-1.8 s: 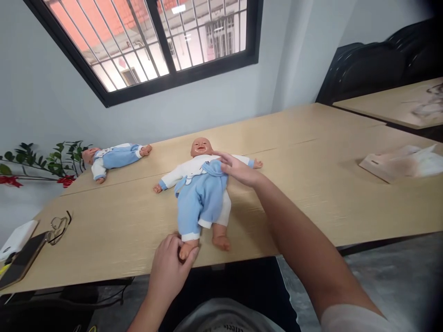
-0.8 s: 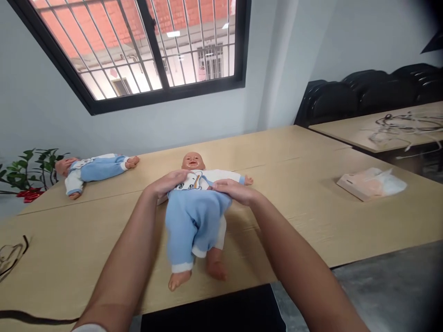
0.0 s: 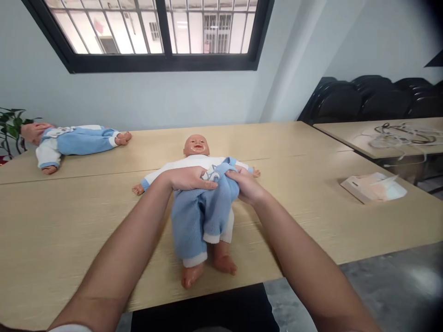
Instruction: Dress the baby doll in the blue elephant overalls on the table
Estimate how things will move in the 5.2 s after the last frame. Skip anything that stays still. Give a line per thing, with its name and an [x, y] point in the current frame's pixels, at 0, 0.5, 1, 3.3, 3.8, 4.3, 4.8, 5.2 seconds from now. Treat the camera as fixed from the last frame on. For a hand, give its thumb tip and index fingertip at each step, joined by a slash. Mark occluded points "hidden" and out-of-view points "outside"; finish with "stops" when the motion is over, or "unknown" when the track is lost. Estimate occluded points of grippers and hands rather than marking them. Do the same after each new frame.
baby doll in white top: [199, 188] [199, 188] [199, 188] hidden [200, 175] [202, 174] stops
blue elephant overalls: [204, 207] [206, 199] [210, 197] [232, 231] [225, 220] [218, 200] [222, 197] [222, 195]
left hand: [217, 184]/[214, 186] [216, 179]/[223, 179] [221, 170]/[226, 167] [225, 252]/[221, 251] [221, 235]/[221, 227] [215, 185]/[209, 176] [215, 187]/[225, 176] [216, 185]/[225, 174]
right hand: [223, 169]/[218, 170] [226, 169]/[218, 168] [232, 185]/[220, 182] unknown

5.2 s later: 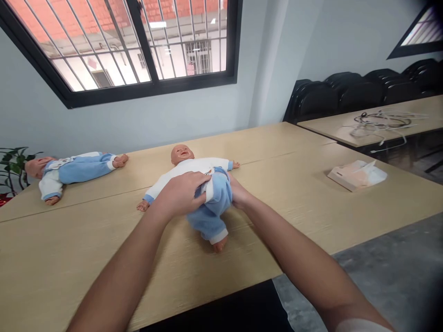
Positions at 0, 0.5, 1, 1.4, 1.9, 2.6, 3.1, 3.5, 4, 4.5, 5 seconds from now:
baby doll in white top: [194, 183] [196, 183] [196, 183] [196, 183] [198, 184] [201, 181] [201, 179] [202, 181] [203, 189] [200, 188] [203, 185]
blue elephant overalls: [213, 202] [216, 208] [214, 205] [212, 198] [216, 195] [224, 197] [221, 193] [216, 196] [220, 206] [219, 205] [223, 203]
left hand: [206, 193]/[214, 182] [214, 200]/[210, 193] [214, 189]/[214, 177] [206, 179]/[206, 174] [206, 179]/[207, 169] [219, 175]/[206, 171] [211, 185]/[207, 182] [193, 172]/[196, 171] [193, 215]/[191, 210] [193, 213]/[191, 209] [204, 213]/[207, 205]
right hand: [210, 179]/[210, 173] [209, 185]/[215, 171] [214, 172]/[209, 175] [236, 173]/[223, 174] [230, 174]/[224, 167] [222, 180]/[221, 161] [254, 185]/[260, 180] [262, 212]/[270, 208] [265, 215]/[267, 221] [270, 220]/[272, 213] [249, 237]/[248, 224]

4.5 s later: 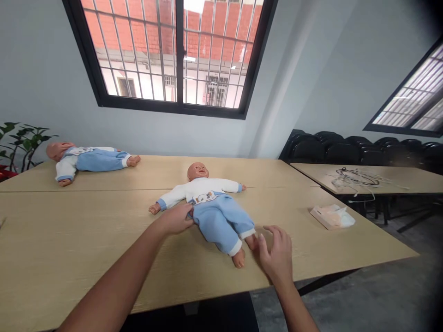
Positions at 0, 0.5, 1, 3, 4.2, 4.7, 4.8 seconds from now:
baby doll in white top: [206, 197] [208, 196] [209, 197] [196, 207] [196, 208] stops
blue elephant overalls: [219, 216] [224, 214] [222, 212] [192, 221] [191, 216] [194, 217] [194, 219]
left hand: [196, 218]/[195, 214] [207, 219]/[208, 214] [203, 215]/[200, 216] [186, 273]/[182, 260] [147, 265]/[154, 257] [154, 273]/[161, 267] [160, 277]/[167, 271]
right hand: [260, 235]/[262, 230] [241, 247]/[241, 237] [259, 230]/[263, 233] [213, 218]/[209, 218] [208, 217]/[209, 216] [220, 207]/[221, 211] [221, 207]/[222, 211]

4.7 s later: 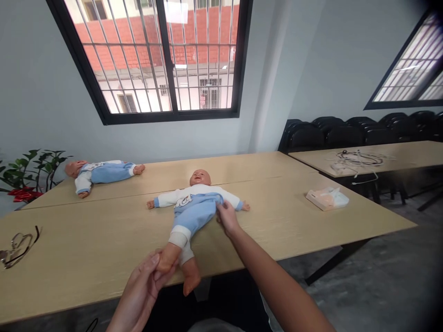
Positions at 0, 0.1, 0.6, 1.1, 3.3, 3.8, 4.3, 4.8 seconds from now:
baby doll in white top: [195, 203] [196, 203] [200, 209] [202, 210] [209, 200] [205, 203] [207, 203] [206, 199]
blue elephant overalls: [195, 211] [195, 213] [200, 221] [201, 221] [213, 204] [208, 212] stops
left hand: [160, 252]/[166, 250] [165, 255]/[171, 253] [209, 287]/[206, 276] [217, 282]/[215, 271] [205, 197]/[203, 195] [194, 216]/[195, 215] [189, 202]/[187, 201] [184, 198]/[185, 197]
right hand: [216, 200]/[218, 204] [218, 200]/[220, 203] [220, 210]/[220, 202] [215, 207]/[216, 199] [237, 233]/[235, 219] [185, 276]/[186, 241] [197, 271]/[188, 245] [187, 251]/[176, 236]

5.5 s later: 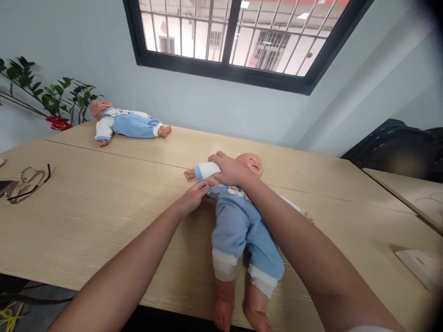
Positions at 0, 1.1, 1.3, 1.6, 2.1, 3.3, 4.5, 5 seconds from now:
baby doll in white top: [241, 205] [253, 213] [251, 214] [249, 215] [246, 217] [239, 217] [243, 215] [245, 220]
blue elephant overalls: [244, 229] [252, 238] [248, 243] [244, 244] [242, 249] [236, 244] [240, 240] [241, 249]
left hand: [213, 185]/[214, 186] [214, 189]/[211, 185] [216, 188]/[212, 186] [213, 186]/[209, 185] [210, 186]/[206, 184] [208, 187]/[198, 195] [206, 208]/[205, 201] [193, 181]/[194, 190]
right hand: [216, 173]/[209, 164] [247, 181]/[231, 181] [238, 188]/[221, 187] [231, 191]/[216, 187] [230, 193]/[213, 178] [213, 180]/[220, 185] [226, 171]/[233, 173] [242, 181]/[246, 182]

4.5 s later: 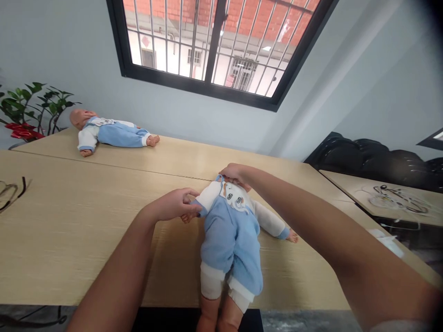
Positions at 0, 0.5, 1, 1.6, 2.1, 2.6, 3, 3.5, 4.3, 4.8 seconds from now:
baby doll in white top: [234, 212] [236, 217] [232, 219] [228, 218] [231, 219] [237, 217] [239, 216] [235, 218] [234, 221] [235, 222]
blue elephant overalls: [232, 236] [234, 242] [229, 245] [227, 245] [227, 245] [232, 244] [232, 241] [243, 243] [233, 247] [235, 247]
left hand: [204, 208]/[201, 203] [191, 186]/[190, 194] [187, 189]/[181, 199] [190, 194]/[185, 188] [207, 185]/[207, 177] [260, 201]/[255, 204] [244, 196]/[248, 197] [261, 195]/[261, 199] [243, 202]/[245, 204] [260, 214]/[253, 206]
right hand: [216, 176]/[222, 178] [231, 183]/[234, 184] [226, 193]/[234, 191] [262, 237]/[257, 234] [274, 226]/[271, 221] [279, 194]/[281, 189] [279, 193]/[280, 182] [258, 208]/[252, 192] [260, 204]/[256, 206] [272, 201]/[258, 205]

